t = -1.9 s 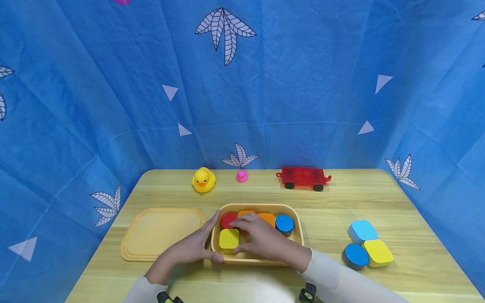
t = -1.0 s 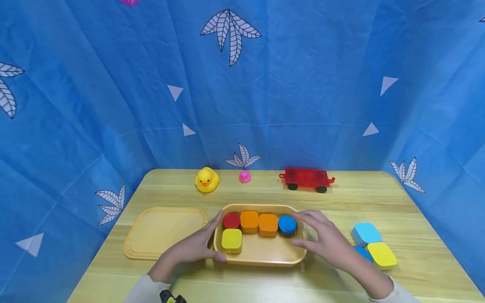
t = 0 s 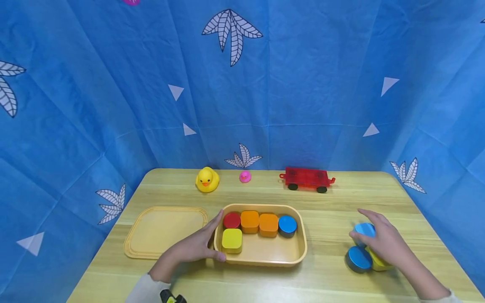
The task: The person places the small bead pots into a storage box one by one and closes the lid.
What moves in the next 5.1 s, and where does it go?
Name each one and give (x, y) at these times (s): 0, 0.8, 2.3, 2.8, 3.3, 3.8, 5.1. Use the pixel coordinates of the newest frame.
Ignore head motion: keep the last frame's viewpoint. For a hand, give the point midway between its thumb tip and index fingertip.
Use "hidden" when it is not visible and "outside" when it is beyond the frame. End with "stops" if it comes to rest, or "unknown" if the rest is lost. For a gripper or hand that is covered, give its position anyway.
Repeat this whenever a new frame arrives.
light blue square bead pot: (365, 232) (365, 231) (306, 223) (280, 230) (261, 235) (252, 238) (252, 240)
right hand: (352, 220) (354, 222) (299, 220) (274, 227) (256, 233) (247, 237) (273, 227)

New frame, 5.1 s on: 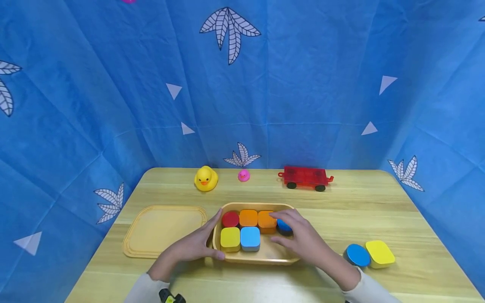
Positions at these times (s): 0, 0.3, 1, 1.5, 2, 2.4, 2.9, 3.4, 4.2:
blue round bead pot: (357, 256) (357, 256) (357, 256) (357, 256) (357, 258) (346, 250) (316, 236) (286, 228) (269, 238)
right hand: (271, 226) (290, 226) (331, 235) (349, 254) (350, 255) (339, 247) (311, 234) (284, 229) (266, 239)

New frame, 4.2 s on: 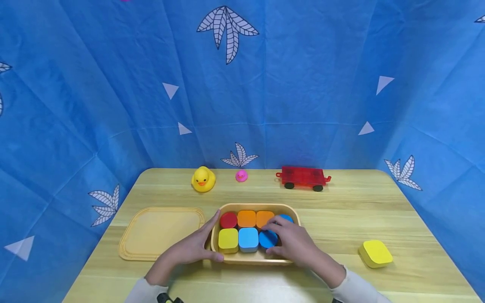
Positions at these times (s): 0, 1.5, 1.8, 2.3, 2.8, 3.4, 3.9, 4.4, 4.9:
yellow square bead pot: (376, 253) (376, 253) (376, 253) (373, 252) (369, 248) (342, 235) (315, 228) (296, 232) (289, 239)
right hand: (264, 239) (311, 228) (339, 229) (362, 240) (358, 240) (332, 231) (308, 224) (291, 229) (284, 237)

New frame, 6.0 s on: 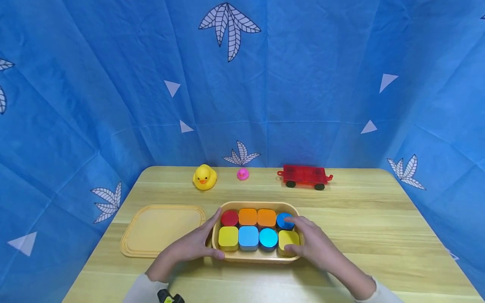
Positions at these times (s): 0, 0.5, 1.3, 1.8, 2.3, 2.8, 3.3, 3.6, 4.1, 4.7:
pale yellow storage box lid: (163, 231) (163, 231) (163, 231) (163, 231) (163, 230) (157, 226) (177, 214) (204, 208) (251, 204) (263, 203)
left hand: (226, 228) (225, 228) (151, 234) (136, 235) (133, 236) (124, 233) (144, 221) (172, 214) (214, 207) (218, 193)
right hand: (284, 232) (248, 228) (186, 240) (190, 239) (189, 240) (186, 239) (210, 226) (242, 219) (291, 214) (315, 204)

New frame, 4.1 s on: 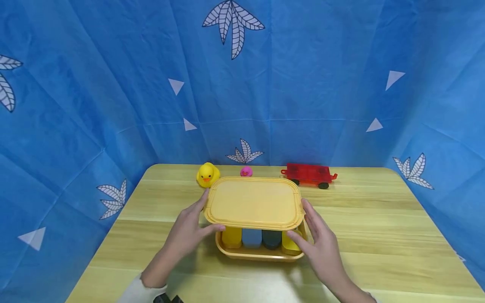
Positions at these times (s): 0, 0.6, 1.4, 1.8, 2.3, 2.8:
pale yellow storage box lid: (255, 203) (267, 202) (261, 222) (260, 225) stops
left hand: (218, 205) (221, 191) (224, 198) (226, 203) (228, 207) (228, 207)
right hand: (295, 213) (319, 203) (302, 201) (298, 205) stops

